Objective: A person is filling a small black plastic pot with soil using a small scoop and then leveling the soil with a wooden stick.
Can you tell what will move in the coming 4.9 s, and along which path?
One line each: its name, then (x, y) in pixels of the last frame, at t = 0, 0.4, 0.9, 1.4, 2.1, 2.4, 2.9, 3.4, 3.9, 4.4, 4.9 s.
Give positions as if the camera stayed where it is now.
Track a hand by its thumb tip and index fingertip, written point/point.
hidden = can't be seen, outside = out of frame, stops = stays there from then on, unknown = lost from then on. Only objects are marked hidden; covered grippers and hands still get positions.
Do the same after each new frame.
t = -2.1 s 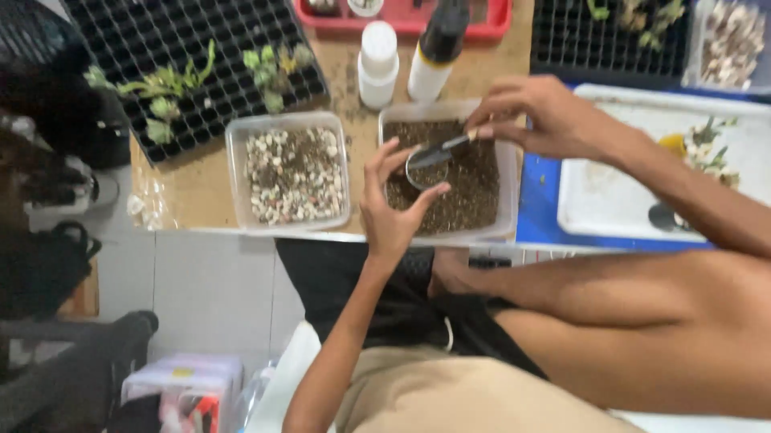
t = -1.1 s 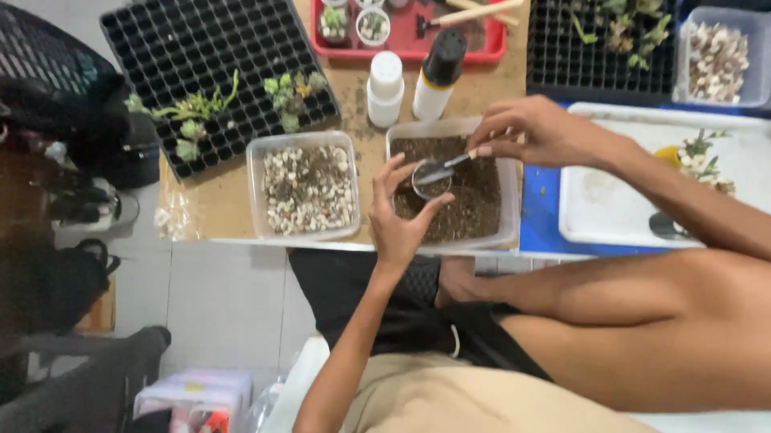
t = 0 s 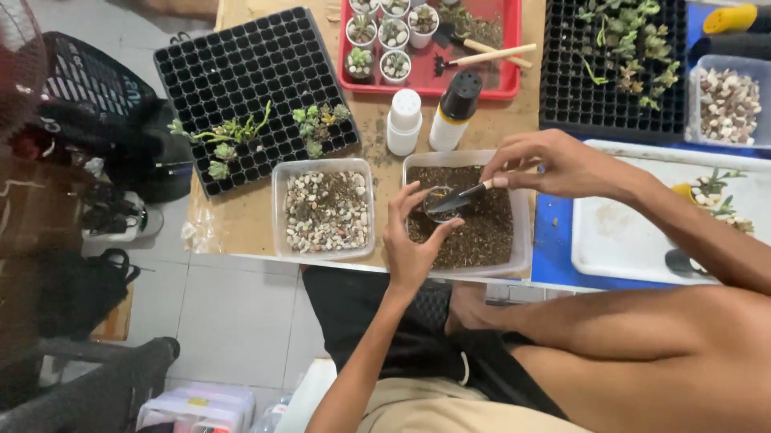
small black plastic pot: (442, 204) (442, 204) (441, 206) (443, 209) (437, 214) (440, 215) (438, 205) (420, 204) (433, 211) (451, 208) (447, 207)
small black scoop with wooden handle: (481, 188) (483, 190) (482, 185) (481, 182) (492, 183) (480, 189) (474, 205) (487, 196) (497, 172) (491, 177) (503, 165)
left hand: (462, 224)/(416, 184) (461, 222)/(421, 183) (459, 226)/(419, 186) (461, 229)/(419, 187) (463, 226)/(432, 194) (472, 234)/(441, 196) (467, 222)/(423, 178) (453, 216)/(408, 179) (456, 226)/(424, 190) (473, 223)/(444, 188) (468, 227)/(441, 188)
right hand: (498, 186)/(487, 183) (495, 192)/(489, 187) (500, 187)/(488, 182) (500, 182)/(490, 178) (505, 187)/(502, 185) (484, 193)/(482, 188) (474, 225)/(490, 229) (495, 196)/(490, 200) (538, 168)/(502, 165) (519, 182)/(493, 175) (550, 162)/(511, 156)

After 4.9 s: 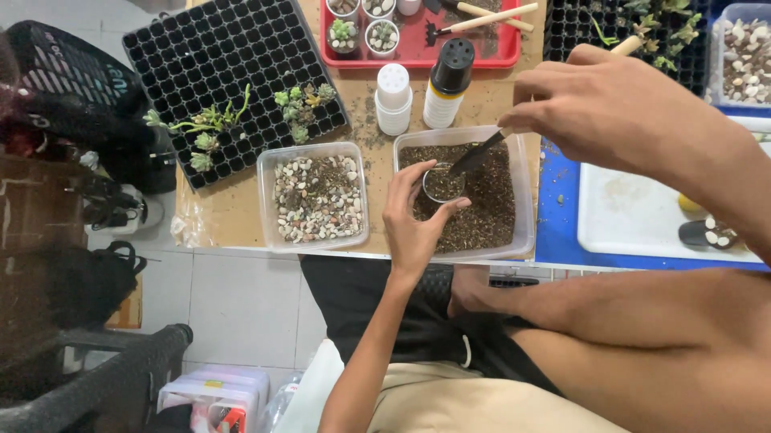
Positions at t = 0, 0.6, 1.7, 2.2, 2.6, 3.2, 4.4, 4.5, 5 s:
small black scoop with wooden handle: (502, 133) (501, 119) (495, 155) (496, 149) (496, 148) (496, 145) (500, 150) (503, 141) (505, 136)
left hand: (467, 203)/(436, 162) (464, 203)/(416, 151) (471, 205)/(413, 152) (477, 207)/(422, 152) (476, 207)/(421, 153) (477, 206)/(422, 152) (479, 201)/(423, 148) stops
right hand: (555, 127)/(512, 122) (545, 113)/(519, 103) (517, 154)/(496, 150) (519, 146)/(498, 143) (523, 146)/(501, 143) (526, 143)/(504, 141) (526, 148)/(507, 145) (527, 142)/(509, 137) (531, 138)/(511, 133)

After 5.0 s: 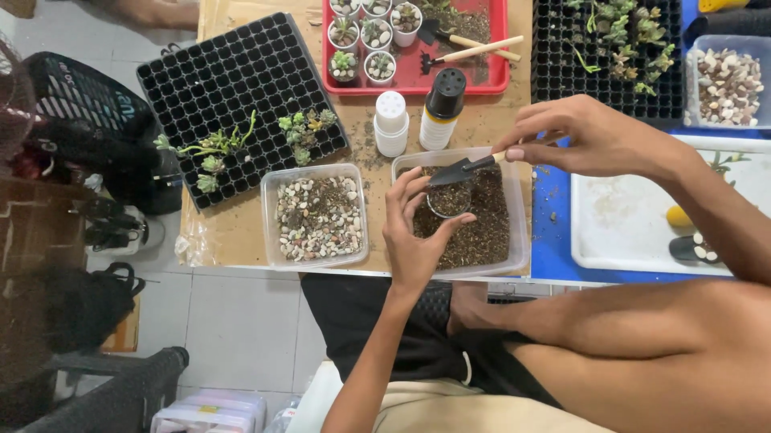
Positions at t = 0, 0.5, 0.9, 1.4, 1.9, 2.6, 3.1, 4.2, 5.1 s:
small black plastic pot: (448, 198) (449, 197) (446, 195) (449, 193) (457, 195) (442, 184) stops
small black scoop with wooden handle: (493, 159) (490, 162) (495, 166) (499, 170) (502, 169) (509, 155) (503, 160) stops
left hand: (471, 219)/(419, 169) (477, 219)/(441, 165) (468, 220)/(444, 174) (473, 218)/(446, 176) (484, 226)/(456, 177) (464, 213)/(444, 157) stops
right hand: (517, 161)/(498, 157) (516, 161)/(499, 158) (517, 165)/(502, 162) (517, 164)/(500, 168) (521, 162)/(504, 164) (529, 156)/(522, 152) (523, 161)/(516, 155) (521, 160)/(511, 157) (517, 154)/(512, 150)

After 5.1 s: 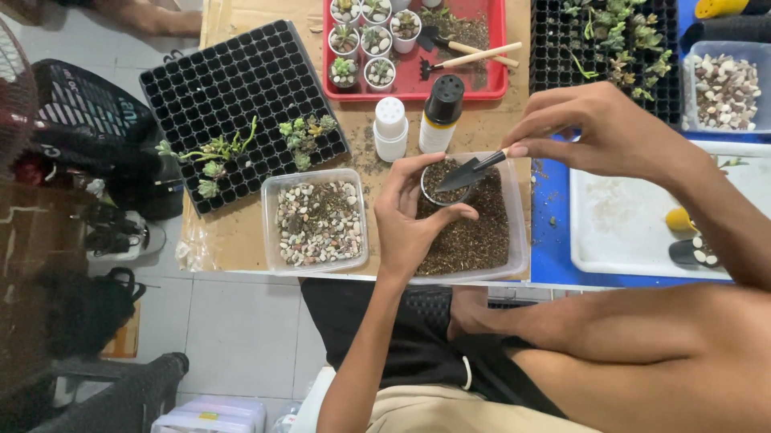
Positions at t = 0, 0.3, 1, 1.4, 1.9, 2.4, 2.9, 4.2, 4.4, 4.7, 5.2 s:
small black plastic pot: (445, 183) (447, 185) (452, 188) (456, 188) (454, 186) (453, 184) (451, 184) (403, 209) (404, 210) (416, 216) (424, 214)
small black scoop with wooden handle: (502, 155) (501, 156) (501, 152) (503, 147) (509, 134) (510, 131) (507, 132) (473, 204) (485, 184) (496, 160) (488, 163)
left hand: (474, 214)/(441, 159) (475, 216)/(444, 160) (480, 219)/(450, 162) (482, 219)/(421, 138) (473, 222)/(423, 147) (475, 221)/(421, 145) (475, 218)/(422, 145) (429, 229)/(390, 190) (426, 233)/(393, 191) (441, 239)/(414, 195) (449, 237)/(423, 194)
right hand: (519, 155)/(513, 151) (521, 157)/(510, 153) (517, 155)/(510, 150) (518, 151)/(513, 144) (525, 135)/(518, 129) (526, 134)/(519, 124) (522, 134)/(517, 125) (480, 206)/(477, 205) (509, 181)/(491, 181) (521, 157)/(505, 156) (515, 159)/(498, 160)

